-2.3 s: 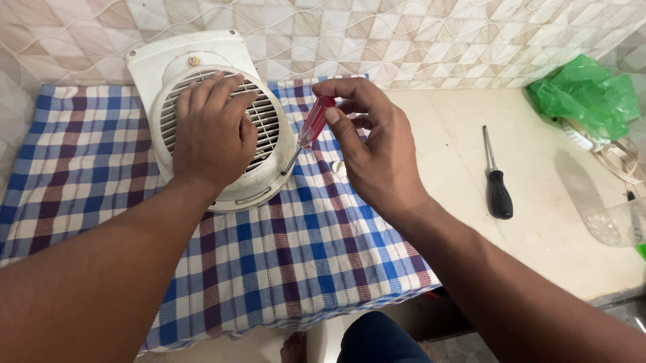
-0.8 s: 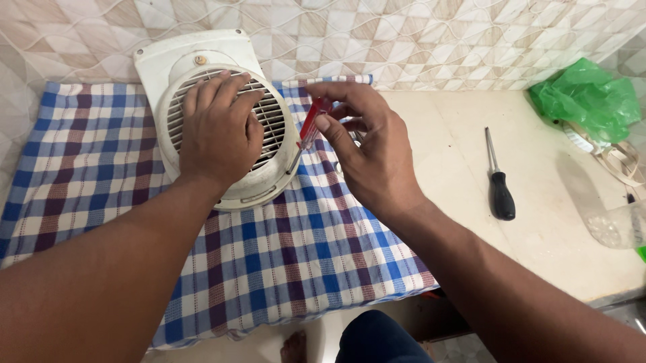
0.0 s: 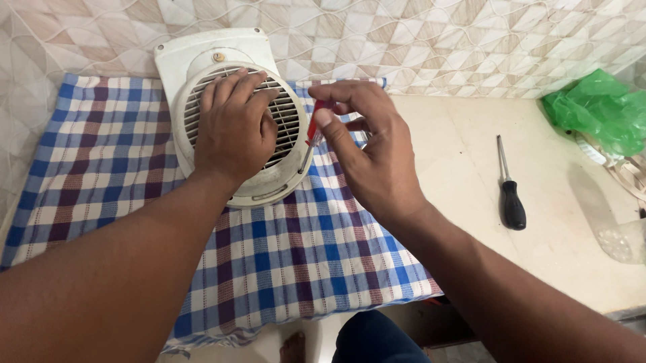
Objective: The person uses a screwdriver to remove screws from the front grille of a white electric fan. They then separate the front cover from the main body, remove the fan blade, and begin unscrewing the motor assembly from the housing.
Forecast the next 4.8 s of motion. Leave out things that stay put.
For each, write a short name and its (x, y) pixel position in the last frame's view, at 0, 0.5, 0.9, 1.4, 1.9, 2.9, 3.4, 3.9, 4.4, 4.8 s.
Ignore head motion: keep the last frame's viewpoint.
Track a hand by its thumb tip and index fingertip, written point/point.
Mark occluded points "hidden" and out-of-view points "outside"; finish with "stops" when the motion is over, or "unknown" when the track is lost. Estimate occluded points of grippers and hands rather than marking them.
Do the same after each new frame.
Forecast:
red-handled screwdriver: (314, 128) (316, 129) (319, 130) (322, 125) (334, 131) (310, 123) (308, 117) (314, 118) (317, 121) (323, 119)
white fan main body: (232, 119) (232, 120) (234, 119) (244, 117) (260, 121) (252, 103) (241, 123) (247, 118) stops
left hand: (266, 114)/(273, 93) (266, 114)/(273, 93) (266, 113)/(273, 92) (268, 115)/(276, 94) (268, 124)/(280, 97) (300, 137)/(305, 118) (313, 151)/(307, 144) (317, 154)/(300, 145) (322, 157)/(300, 146) (313, 157)/(305, 149)
right hand: (320, 114)/(315, 95) (326, 110)/(315, 93) (326, 119)/(317, 99) (333, 108)/(321, 92) (351, 110)/(325, 101) (332, 106)/(307, 90) (333, 108)/(312, 84) (335, 92)/(318, 84) (327, 101)/(326, 87) (351, 97)/(336, 84)

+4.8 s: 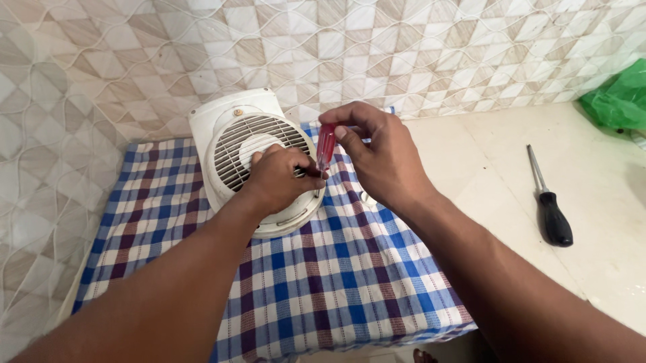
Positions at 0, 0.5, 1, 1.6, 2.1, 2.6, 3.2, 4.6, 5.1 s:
red-handled screwdriver: (324, 152) (321, 156) (325, 155) (327, 159) (317, 159) (311, 162) (315, 157) (316, 129) (286, 120)
left hand: (325, 187)/(318, 181) (332, 185)/(313, 182) (327, 187)/(317, 182) (328, 188)/(321, 182) (332, 187)/(315, 179) (328, 183)/(313, 171) (326, 170)/(322, 157) (322, 148)/(316, 139) (301, 132)/(296, 129)
right hand: (337, 130)/(325, 121) (328, 138)/(327, 127) (336, 134)/(332, 127) (334, 141)/(327, 128) (330, 142)/(322, 135) (301, 148)/(313, 137) (312, 133)/(313, 133) (334, 139)/(334, 138) (323, 193)/(327, 187)

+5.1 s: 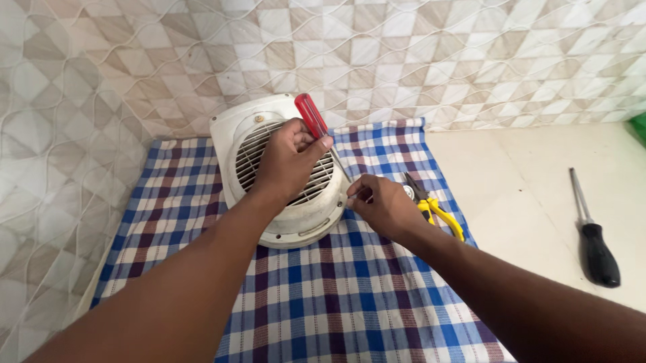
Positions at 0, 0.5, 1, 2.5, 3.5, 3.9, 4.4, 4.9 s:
red-handled screwdriver: (317, 125) (313, 128) (319, 132) (361, 165) (362, 208) (365, 206) (369, 215) (382, 145)
white fan main body: (277, 169) (277, 169) (277, 169) (278, 178) (291, 179) (291, 188) (294, 186) (290, 197)
small metal screw: (348, 197) (345, 192) (432, 190) hidden hidden hidden hidden hidden
left hand: (331, 139)/(325, 134) (333, 144)/(327, 139) (332, 145)/(327, 140) (257, 164)/(207, 165) (241, 152)/(257, 160) (231, 164)/(244, 170) (230, 221)/(217, 204) (232, 196)/(235, 213)
right hand: (348, 202)/(352, 196) (344, 192)/(349, 191) (426, 197)/(426, 192) (363, 170)/(353, 188) (368, 210)/(360, 234) (371, 210)/(364, 236) (379, 216)/(374, 244) (390, 143)/(380, 164)

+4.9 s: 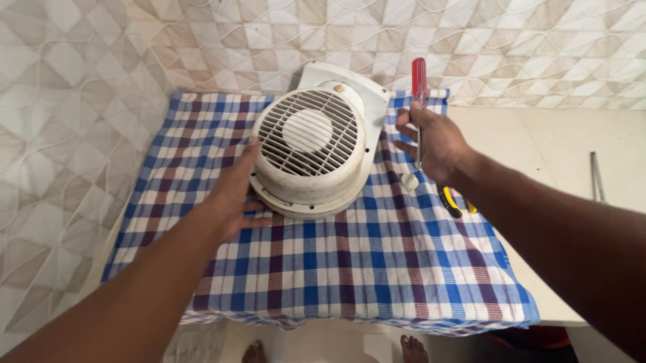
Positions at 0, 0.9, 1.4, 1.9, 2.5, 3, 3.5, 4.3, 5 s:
red-handled screwdriver: (419, 93) (424, 77) (426, 116) (407, 159) (407, 197) stops
white fan main body: (316, 144) (312, 140) (300, 151) (302, 149) (298, 148) (290, 106) (278, 71) (285, 76) (338, 117)
fan front grille cover: hidden hidden hidden hidden hidden (286, 148) (275, 106) (287, 117) (296, 124)
left hand: (258, 140)/(256, 162) (251, 131)/(249, 146) (235, 121)/(242, 128) (281, 152)/(238, 117) (312, 175)/(269, 110) (265, 77)/(223, 47) (245, 64)/(253, 95) (273, 70)/(261, 82) (327, 91)/(293, 101)
right hand: (417, 102)/(405, 123) (417, 91)/(410, 117) (413, 135)/(399, 163) (405, 176)/(410, 172) (368, 183)/(372, 165) (347, 113)/(355, 115) (335, 84)/(333, 87) (350, 84)/(364, 78) (345, 121)/(363, 123)

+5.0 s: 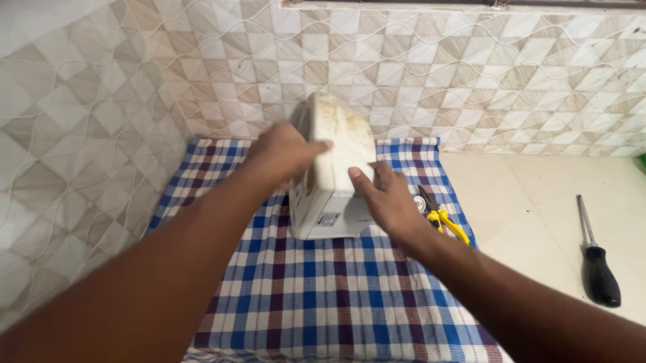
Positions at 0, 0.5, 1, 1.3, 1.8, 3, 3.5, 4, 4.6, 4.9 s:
white fan main body: (341, 166) (346, 167) (353, 167) (349, 169) (357, 171) (334, 192) (324, 191) (331, 193) stops
fan front grille cover: (304, 171) (310, 163) (260, 170) (245, 178) (242, 193) (207, 212) (200, 210) (205, 208) stops
left hand: (332, 145)/(302, 152) (333, 176)/(302, 175) (244, 186)/(248, 192) (224, 201)/(239, 206) (207, 230)/(222, 232) (167, 260)/(180, 252) (167, 237)/(165, 228) (253, 240)/(258, 235) stops
right hand: (347, 171)/(364, 172) (339, 206)/(359, 164) (365, 194)/(379, 171) (370, 197)/(383, 175) (394, 186)/(399, 165) (379, 204)/(375, 211) (366, 183)/(371, 167) (319, 225)/(320, 213) (327, 202)/(333, 186) (328, 199)/(335, 186)

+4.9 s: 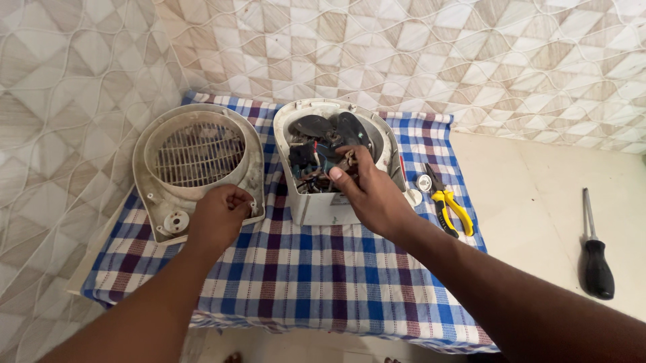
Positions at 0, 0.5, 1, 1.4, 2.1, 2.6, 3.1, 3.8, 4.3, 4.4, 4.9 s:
white fan main body: (337, 161) (333, 162) (334, 166) (331, 165) (329, 163) (332, 162) (328, 161) (333, 145) (330, 151) (329, 150) (327, 159)
left hand: (248, 206)/(249, 204) (257, 189)/(259, 184) (296, 207)/(293, 195) (296, 204)/(295, 190) (289, 210)/(293, 187) (268, 220)/(268, 212) (265, 203)/(275, 210) (299, 222)/(305, 209) (304, 222)/(305, 219) (306, 223)/(306, 222) (255, 188)/(267, 183)
right hand: (334, 169)/(341, 156) (324, 176)/(335, 158) (402, 192)/(418, 174) (392, 235)/(399, 215) (393, 242)/(396, 217) (397, 194)/(407, 178) (323, 194)/(328, 170) (338, 139)/(341, 108) (333, 154)/(335, 126) (332, 155)/(333, 127) (325, 183)/(326, 155)

